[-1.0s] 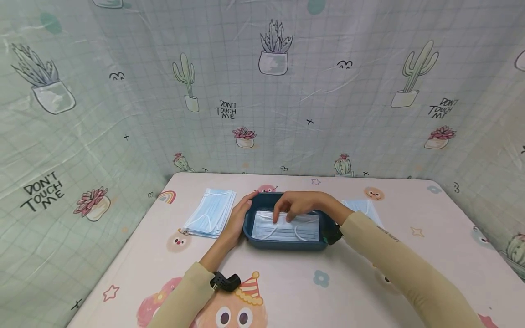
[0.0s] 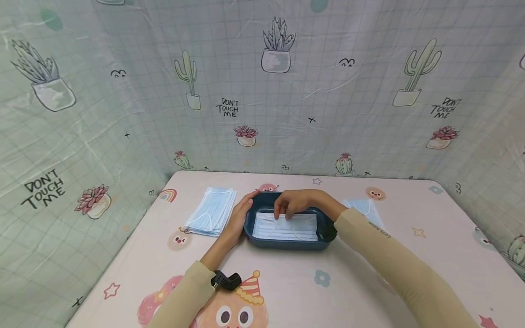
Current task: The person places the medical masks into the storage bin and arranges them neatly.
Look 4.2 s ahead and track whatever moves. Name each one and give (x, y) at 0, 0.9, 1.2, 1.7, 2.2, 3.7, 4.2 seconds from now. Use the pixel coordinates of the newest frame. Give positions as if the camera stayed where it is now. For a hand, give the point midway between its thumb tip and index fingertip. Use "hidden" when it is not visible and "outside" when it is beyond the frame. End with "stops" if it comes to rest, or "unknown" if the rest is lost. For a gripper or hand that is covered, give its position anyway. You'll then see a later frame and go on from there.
right hand: (281, 220) (279, 218) (280, 216) (282, 214) (281, 213) (326, 196) (358, 198)

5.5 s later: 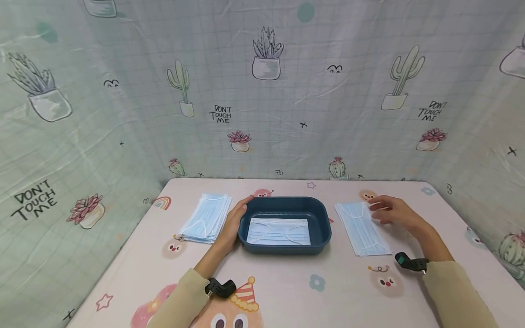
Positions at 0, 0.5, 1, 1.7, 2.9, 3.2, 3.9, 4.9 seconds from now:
light blue medical mask: (363, 228) (363, 228) (362, 227) (366, 226) (366, 218) (364, 219) (364, 221) (364, 225)

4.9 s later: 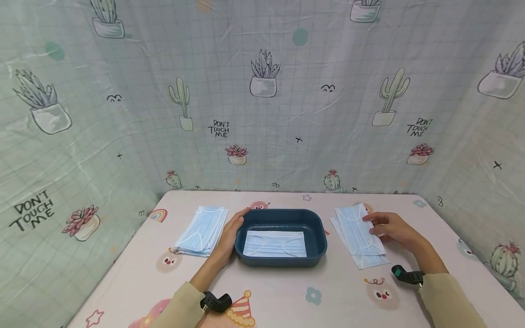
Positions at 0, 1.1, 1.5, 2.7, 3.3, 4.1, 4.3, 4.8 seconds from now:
light blue medical mask: (360, 230) (364, 226) (363, 225) (363, 221) (360, 218) (360, 216) stops
right hand: (365, 226) (367, 217) (366, 215) (364, 210) (361, 208) (360, 206) stops

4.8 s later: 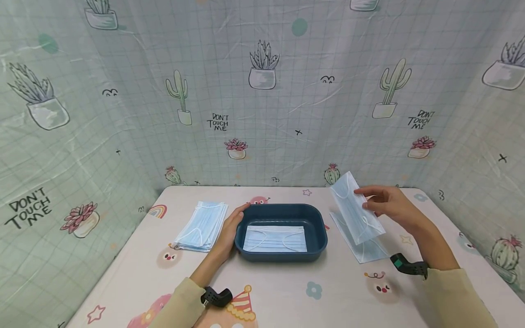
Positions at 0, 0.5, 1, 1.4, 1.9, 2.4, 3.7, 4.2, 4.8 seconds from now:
light blue medical mask: (358, 208) (354, 206) (350, 207) (343, 207) (331, 205) (321, 204) (292, 211) (285, 223) (279, 233)
right hand: (359, 198) (356, 199) (352, 200) (346, 199) (333, 197) (322, 195) (291, 204) (284, 214) (277, 227)

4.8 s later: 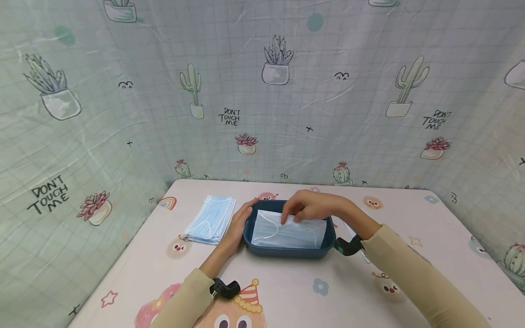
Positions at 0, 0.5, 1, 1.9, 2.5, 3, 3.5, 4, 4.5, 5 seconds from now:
right hand: (287, 224) (283, 228) (282, 225) (281, 221) (282, 222) (281, 223) (280, 223) (277, 222) (279, 218) (291, 212)

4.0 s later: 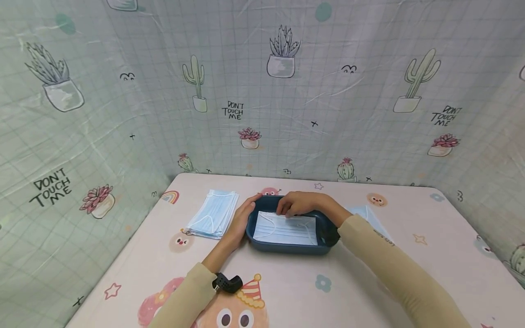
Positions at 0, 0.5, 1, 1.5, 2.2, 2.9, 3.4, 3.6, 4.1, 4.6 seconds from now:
light blue medical mask: (367, 216) (367, 216) (367, 216) (367, 216) (367, 216) (367, 216) (367, 216) (367, 216) (367, 216) (389, 229)
right hand: (280, 217) (282, 214) (294, 208) (324, 201) (360, 200) (376, 203) (377, 213) (377, 215) stops

